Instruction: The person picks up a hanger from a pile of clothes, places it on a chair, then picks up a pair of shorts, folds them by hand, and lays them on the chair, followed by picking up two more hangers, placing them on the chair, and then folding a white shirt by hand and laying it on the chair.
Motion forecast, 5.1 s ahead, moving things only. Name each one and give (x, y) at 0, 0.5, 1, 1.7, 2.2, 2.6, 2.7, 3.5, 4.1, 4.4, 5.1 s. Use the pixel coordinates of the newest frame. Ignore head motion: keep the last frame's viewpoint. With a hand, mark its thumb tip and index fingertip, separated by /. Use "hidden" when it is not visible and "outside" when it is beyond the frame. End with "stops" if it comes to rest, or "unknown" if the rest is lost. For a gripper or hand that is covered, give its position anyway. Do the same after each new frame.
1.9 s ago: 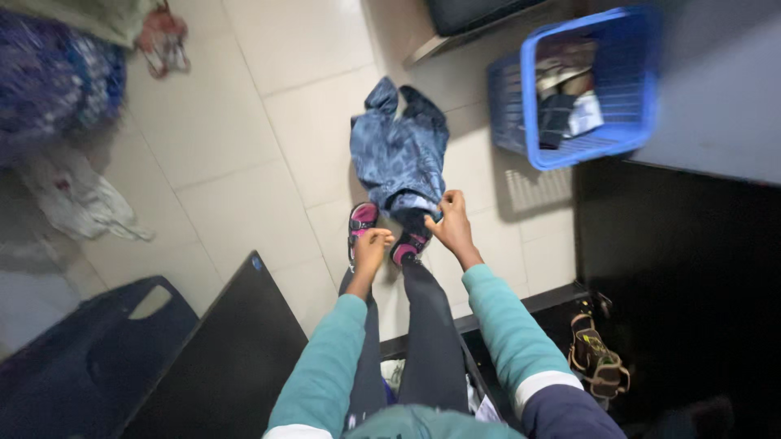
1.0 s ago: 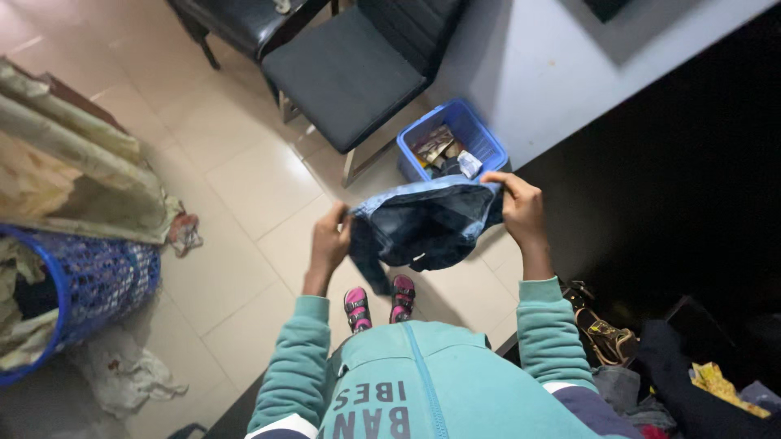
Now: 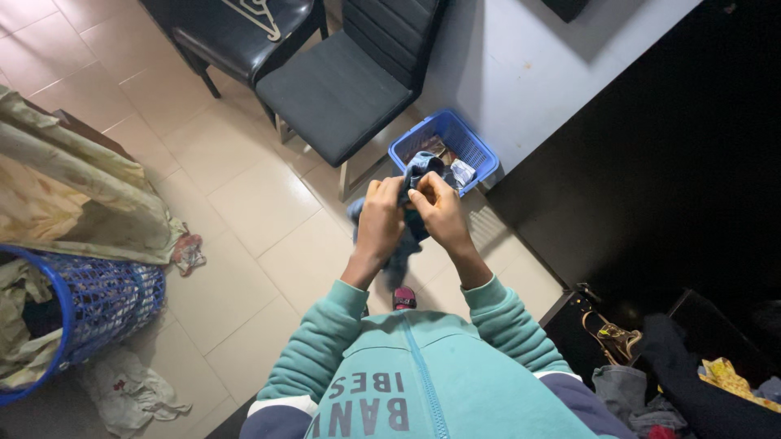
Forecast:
blue leaf-patterned trousers: (412, 213) (397, 230) (397, 231) (381, 195) (389, 205) (351, 180) (334, 161) (264, 63) (272, 7) outside (319, 54)
left hand: (395, 206)/(405, 179) (391, 205)/(400, 193) (388, 248)/(346, 199) (371, 199)/(377, 192) (373, 220)/(373, 205) (316, 149)/(316, 141) (294, 132)/(295, 125) (217, 56)/(254, 46) (267, 65)/(299, 77) (267, 72)/(293, 78) (308, 104)/(328, 111)
right hand: (412, 190)/(416, 195) (410, 219)/(433, 152) (408, 197)/(403, 174) (411, 253)/(394, 217) (415, 153)/(399, 138) (370, 163)/(374, 131) (351, 146)/(364, 104) (284, 53)/(283, 19) outside outside (367, 114)/(352, 107)

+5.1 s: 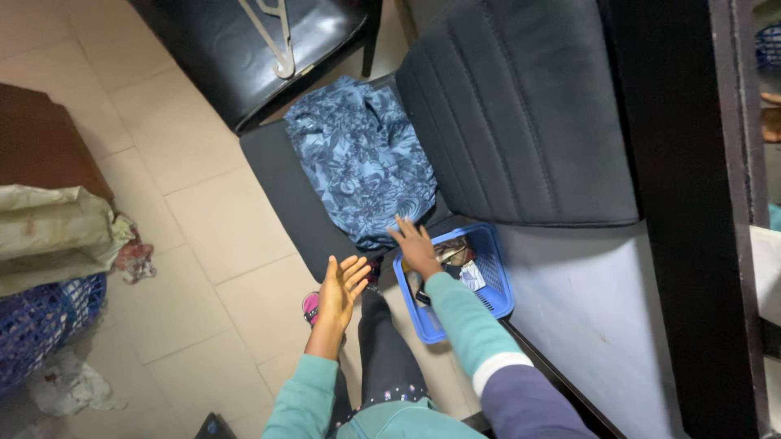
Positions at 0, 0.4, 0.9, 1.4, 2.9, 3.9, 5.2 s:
left hand: (330, 259)/(356, 257) (323, 252)/(351, 253) (314, 248)/(336, 255) (349, 310)/(363, 314) outside outside outside
right hand: (405, 244)/(388, 227) (389, 250)/(387, 242) (396, 295)/(390, 280) (416, 378)/(411, 364) outside outside outside

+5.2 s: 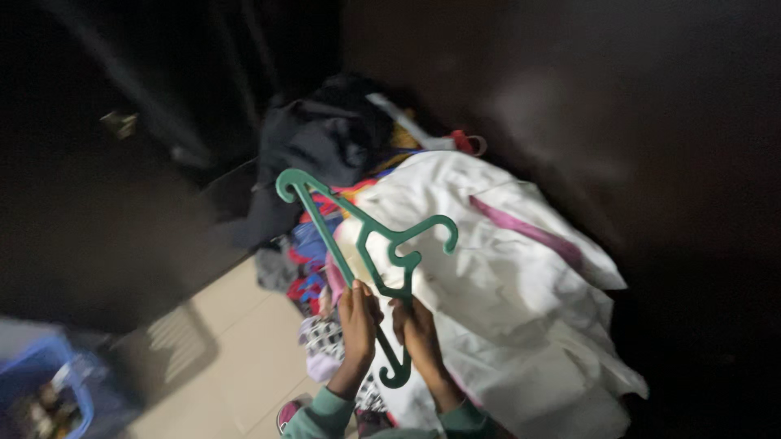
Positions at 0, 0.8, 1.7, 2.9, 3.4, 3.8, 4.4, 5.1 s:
green plastic hanger: (370, 259) outside outside hidden hidden hidden hidden outside
left hand: (355, 283)/(368, 294) outside outside outside outside outside outside outside
right hand: (398, 304)/(391, 306) (146, 433)/outside outside outside outside outside outside outside

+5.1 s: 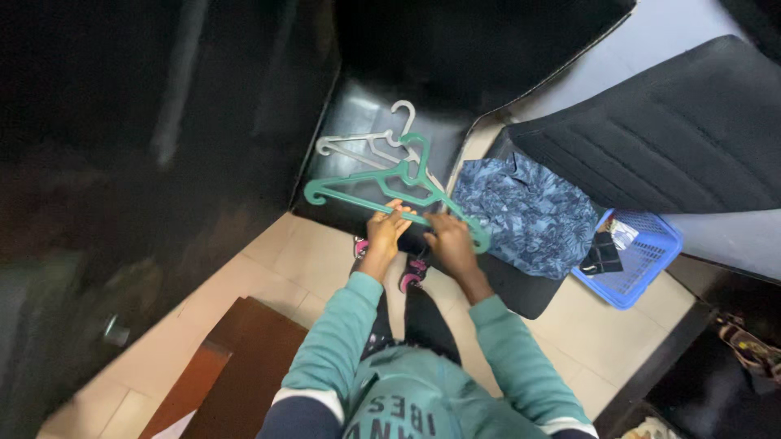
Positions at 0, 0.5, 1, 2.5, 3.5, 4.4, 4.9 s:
green plastic hanger: (403, 195) (396, 172) (395, 162) (409, 244) hidden hidden hidden
left hand: (399, 209)/(400, 202) (381, 196)/(385, 196) (377, 211)/(383, 205) (459, 295)/(467, 298) outside outside outside
right hand: (426, 240)/(426, 219) (418, 211)/(424, 206) (423, 193)/(422, 192) (543, 354)/(534, 344) outside outside outside

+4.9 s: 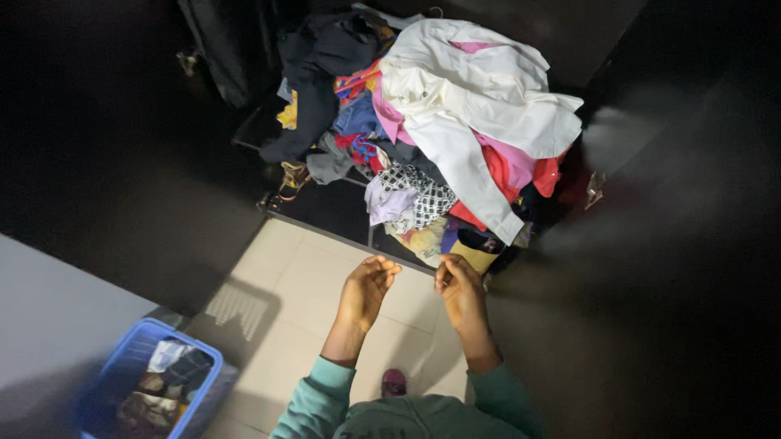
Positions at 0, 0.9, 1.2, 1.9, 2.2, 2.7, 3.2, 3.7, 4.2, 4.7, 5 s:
white trousers: (473, 104) (473, 104) (473, 104) (471, 119) (467, 121) (455, 146) (423, 142) (368, 220) (317, 263) (315, 270) (309, 285)
left hand: (375, 268)/(380, 262) (404, 135)/(411, 134) (395, 120)/(401, 117) (419, 108)/(426, 109) (432, 104)/(432, 109) (417, 92)/(403, 97) (394, 90)/(387, 95) (373, 173)/(368, 169) (353, 228)/(343, 227) (348, 259)/(325, 245) (289, 309)/(254, 305)
right hand: (450, 266)/(442, 263) (462, 135)/(456, 133) (458, 118)/(451, 116) (457, 87)/(467, 69) (462, 80)/(467, 76) (471, 93)/(485, 60) (437, 113)/(435, 106) (389, 167)/(375, 145) (350, 198)/(335, 207) (301, 222)/(291, 233) (311, 225)/(300, 232)

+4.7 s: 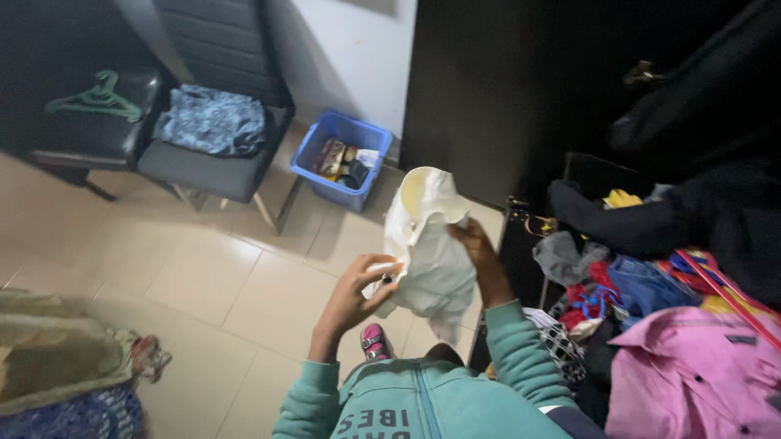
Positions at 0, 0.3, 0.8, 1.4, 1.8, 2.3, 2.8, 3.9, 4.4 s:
white trousers: (430, 250) (413, 245) (446, 227) (437, 236) (431, 228) (429, 231) (427, 229) (388, 258) (348, 240)
left hand: (391, 293)/(400, 266) (347, 236)/(345, 203) (416, 247)/(421, 218) (412, 233)/(401, 213) (404, 208)/(383, 209) (401, 238)/(390, 224) (400, 214)/(390, 221) (364, 245)/(373, 228) (377, 244)/(299, 226)
right hand: (451, 230)/(440, 222) (450, 242)/(441, 231) (487, 213)/(471, 196) (469, 213)/(466, 201) (467, 220)/(475, 178) (449, 212)/(457, 198) (447, 193)/(455, 184) (395, 242)/(387, 228) (354, 221)/(342, 207)

